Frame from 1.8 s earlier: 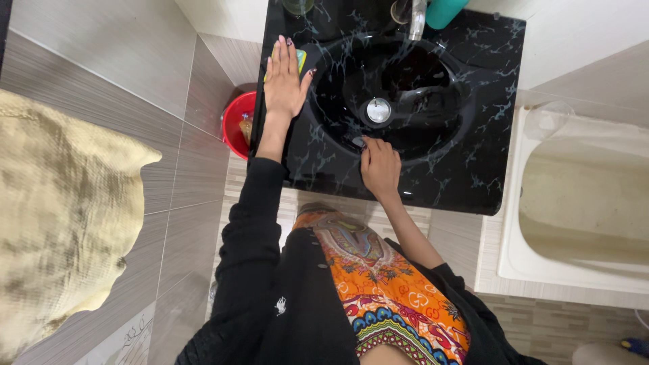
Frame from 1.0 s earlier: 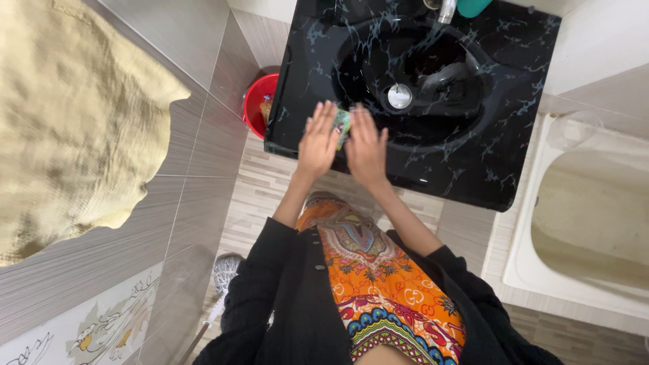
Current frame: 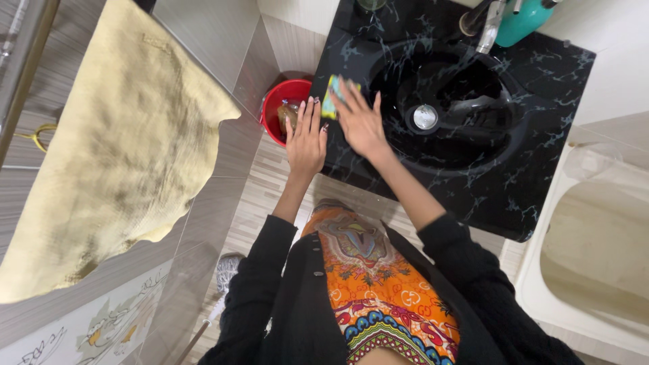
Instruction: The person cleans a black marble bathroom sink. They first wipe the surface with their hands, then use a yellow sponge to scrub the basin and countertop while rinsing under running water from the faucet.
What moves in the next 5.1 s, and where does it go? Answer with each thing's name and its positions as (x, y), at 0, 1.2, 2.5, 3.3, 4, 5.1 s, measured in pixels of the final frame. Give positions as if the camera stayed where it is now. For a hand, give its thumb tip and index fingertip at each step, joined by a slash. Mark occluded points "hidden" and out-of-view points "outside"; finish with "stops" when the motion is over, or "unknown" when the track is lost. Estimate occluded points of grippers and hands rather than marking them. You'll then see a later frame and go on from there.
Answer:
yellow-green sponge: (339, 98) (336, 86) (401, 167) (399, 156) (357, 134) (312, 144)
left hand: (325, 128)/(316, 102) (323, 123)/(313, 98) (334, 130)/(328, 102) (408, 165)/(405, 135) (383, 146)/(357, 113) (339, 157)/(315, 127)
right hand: (342, 116)/(331, 91) (339, 107)/(331, 81) (398, 186)/(398, 165) (438, 160)/(443, 143) (399, 145)/(403, 131) (391, 146)/(398, 130)

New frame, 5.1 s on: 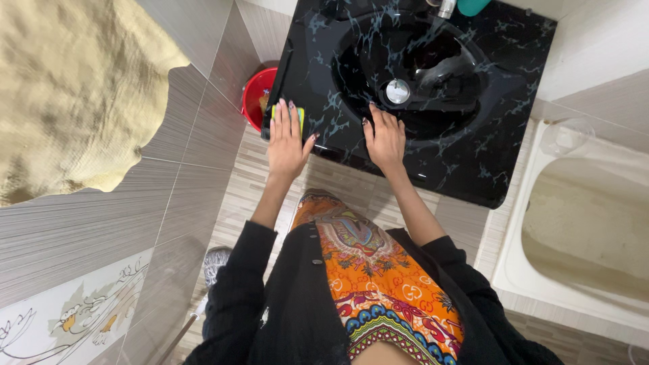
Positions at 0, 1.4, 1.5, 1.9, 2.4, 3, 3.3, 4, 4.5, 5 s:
yellow-green sponge: (288, 121) (290, 75) (297, 73) (293, 120) (294, 66) (275, 110) (301, 120) (306, 98) (309, 87) (375, 136)
left hand: (315, 134)/(290, 104) (316, 82)/(289, 53) (326, 83)/(300, 53) (319, 129)/(294, 99) (320, 72)/(293, 45) (302, 119)/(274, 92) (330, 128)/(304, 101) (290, 108)/(285, 84) (291, 108)/(287, 82) (322, 110)/(319, 86)
right hand: (366, 121)/(373, 106) (365, 120)/(372, 108) (364, 121)/(371, 109) (364, 120)/(371, 109) (364, 120)/(371, 110) (362, 120)/(367, 111) (364, 120)/(369, 108) (303, 103)/(305, 73) (306, 98)/(308, 65) (370, 143)/(381, 117)

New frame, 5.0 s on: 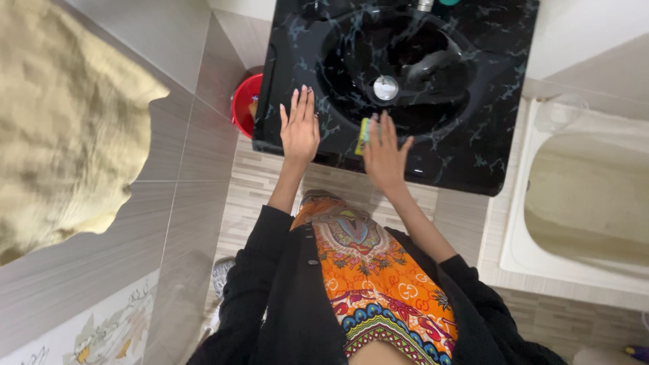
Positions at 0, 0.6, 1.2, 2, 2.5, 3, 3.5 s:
yellow-green sponge: (370, 137) (354, 128) (409, 130) (371, 117) (338, 68) (363, 112) (419, 110)
left hand: (314, 115)/(309, 91) (324, 116)/(321, 92) (330, 117)/(323, 91) (326, 117)/(320, 91) (322, 119)/(314, 91) (332, 116)/(324, 89) (364, 121)/(356, 101)
right hand: (366, 145)/(375, 117) (347, 132)/(357, 112) (410, 127)/(410, 122) (350, 115)/(357, 107) (322, 71)/(343, 52) (358, 118)/(360, 105) (414, 126)/(413, 109)

